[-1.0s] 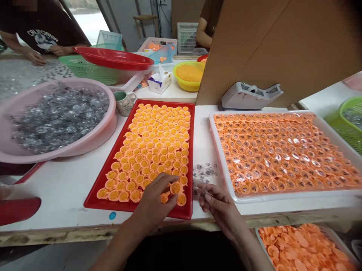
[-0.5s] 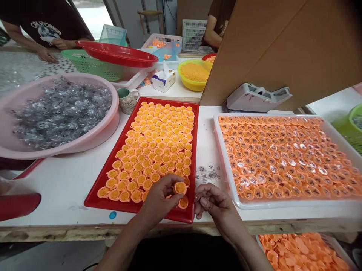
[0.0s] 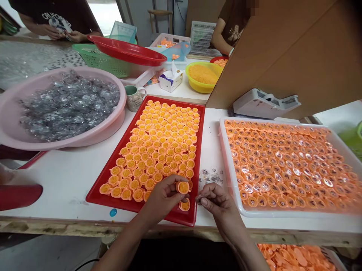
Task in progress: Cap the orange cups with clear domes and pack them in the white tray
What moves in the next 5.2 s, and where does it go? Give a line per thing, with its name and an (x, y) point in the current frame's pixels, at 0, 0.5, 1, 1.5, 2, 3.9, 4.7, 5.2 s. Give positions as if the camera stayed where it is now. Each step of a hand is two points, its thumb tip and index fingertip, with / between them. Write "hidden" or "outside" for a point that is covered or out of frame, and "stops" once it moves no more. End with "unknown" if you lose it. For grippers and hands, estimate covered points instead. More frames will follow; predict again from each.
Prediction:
orange cup with yellow filling: (183, 187) (186, 186) (188, 182) (196, 182) (199, 185) hidden hidden hidden
orange cup with yellow filling: (167, 202) (167, 202) (167, 202) (167, 202) (167, 202) (167, 202) (157, 205) (189, 194)
clear printed dome: (198, 199) (196, 197) (193, 191) (198, 187) (200, 189) hidden hidden hidden
clear printed dome: hidden hidden hidden hidden hidden (206, 201) (206, 201) (211, 193)
left hand: (189, 193)/(188, 184) (189, 194)/(191, 181) (186, 180)/(189, 175) (198, 190)/(199, 183) (197, 191)/(201, 179) (165, 204)/(163, 202) (160, 204)/(160, 206) (195, 199)/(196, 187)
right hand: (201, 199)/(203, 196) (198, 196)/(201, 195) (198, 191)/(199, 190) (201, 188)/(202, 189) (207, 197)/(201, 191) unknown

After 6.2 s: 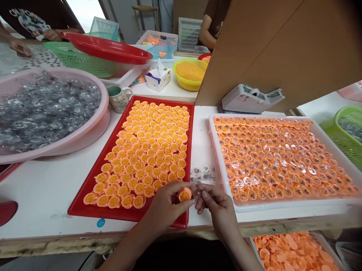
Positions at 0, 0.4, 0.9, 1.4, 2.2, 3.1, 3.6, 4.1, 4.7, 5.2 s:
orange cup with yellow filling: (185, 195) (181, 194) (188, 202) (187, 197) (189, 197) (239, 138) hidden hidden hidden hidden
orange cup with yellow filling: (156, 202) (156, 202) (156, 202) (156, 202) (156, 202) (156, 202) (156, 202) (159, 206) (171, 202) (176, 197)
clear printed dome: (197, 191) (197, 192) (190, 202) (188, 199) (190, 202) (239, 137) hidden hidden hidden hidden
clear printed dome: hidden hidden hidden hidden hidden (200, 200) (200, 200) (199, 200) (197, 200) (186, 203)
left hand: (192, 201)/(195, 187) (188, 204)/(189, 185) (191, 210)/(196, 202) (190, 201)/(198, 185) (186, 198)/(196, 191) (182, 185)/(182, 171) (145, 202)/(148, 205) (157, 208)/(160, 210) (181, 204)/(181, 196) (176, 186)/(183, 184)
right hand: (202, 191)/(196, 187) (200, 192)/(199, 186) (194, 197)/(187, 200) (194, 199)/(193, 202) (197, 201)/(195, 202) (234, 135)/(236, 140) (235, 123)/(234, 129) (202, 204)/(195, 200) (198, 201)/(198, 198) (188, 205)/(187, 201)

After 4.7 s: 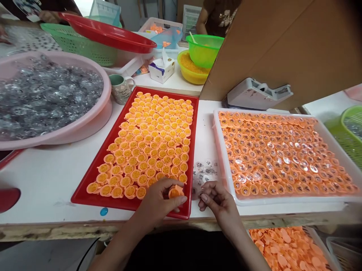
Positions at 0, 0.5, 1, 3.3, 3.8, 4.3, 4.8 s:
orange cup with yellow filling: (176, 193) (182, 189) (184, 189) hidden hidden hidden hidden
clear printed dome: (200, 193) (190, 195) (185, 193) hidden hidden hidden hidden
left hand: (185, 195)/(185, 188) (180, 178)/(187, 177) (186, 199)/(192, 181) (176, 203)/(179, 197) (170, 202)/(182, 203) (175, 201)/(175, 202) (171, 196)/(172, 207)
right hand: (201, 194)/(201, 190) (192, 197)/(191, 193) (193, 191)/(190, 191) unknown

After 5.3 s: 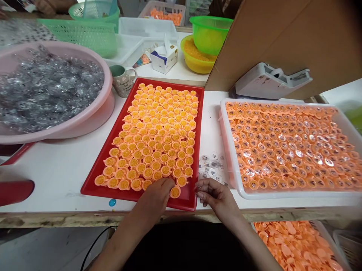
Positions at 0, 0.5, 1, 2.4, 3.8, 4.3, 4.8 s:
orange cup with yellow filling: (175, 192) (175, 191) (179, 184) (195, 180) (198, 183) stops
left hand: (168, 187)/(175, 192) (174, 193)/(178, 194) (179, 188)/(185, 180) (194, 188)/(201, 173) (195, 189)/(206, 180) (196, 187)/(203, 176) (192, 188)/(205, 179)
right hand: (196, 192)/(196, 187) (196, 194)/(197, 188) (198, 190)/(198, 186) (202, 185)/(198, 186) (212, 194)/(200, 187) (206, 189)/(202, 188) (208, 192)/(201, 189)

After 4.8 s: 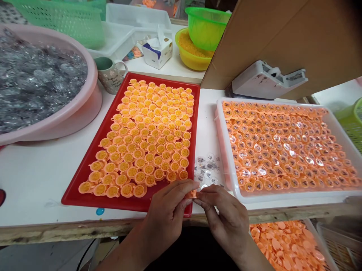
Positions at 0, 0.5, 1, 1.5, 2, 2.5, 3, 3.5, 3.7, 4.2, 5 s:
orange cup with yellow filling: (192, 193) (191, 183) hidden hidden hidden hidden hidden hidden hidden hidden hidden
orange cup with yellow filling: hidden hidden (175, 184) (175, 184) (178, 188) (175, 194) (181, 187) (187, 193) (187, 193) (185, 189) (182, 186)
clear printed dome: (193, 197) (191, 188) hidden hidden hidden hidden hidden hidden hidden hidden hidden
clear printed dome: hidden hidden (192, 188) (192, 188) (196, 186) (208, 190) (198, 189) (195, 191) (193, 192) (191, 189) (196, 190)
left hand: (187, 196)/(201, 186) (185, 188)/(191, 181) unknown
right hand: (205, 200)/(197, 198) (197, 191)/(193, 186) unknown

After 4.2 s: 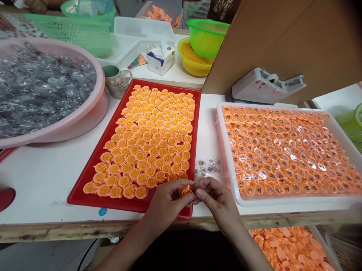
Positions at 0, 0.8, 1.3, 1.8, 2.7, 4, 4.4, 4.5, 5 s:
orange cup with yellow filling: (173, 178) (173, 178) (173, 178) (173, 178) (173, 178) (173, 178) (173, 178) (173, 178) (176, 187)
clear printed dome: (192, 190) (196, 192) (193, 195) (192, 198) (191, 197) hidden hidden hidden hidden
left hand: (197, 194)/(198, 187) (191, 194)/(190, 180) (190, 196)/(189, 181) (193, 203)/(193, 186) (189, 197)/(197, 182) unknown
right hand: (197, 189)/(196, 191) (200, 187)/(199, 181) (200, 187)/(201, 185) (193, 196)/(196, 193) (197, 195)/(196, 197) unknown

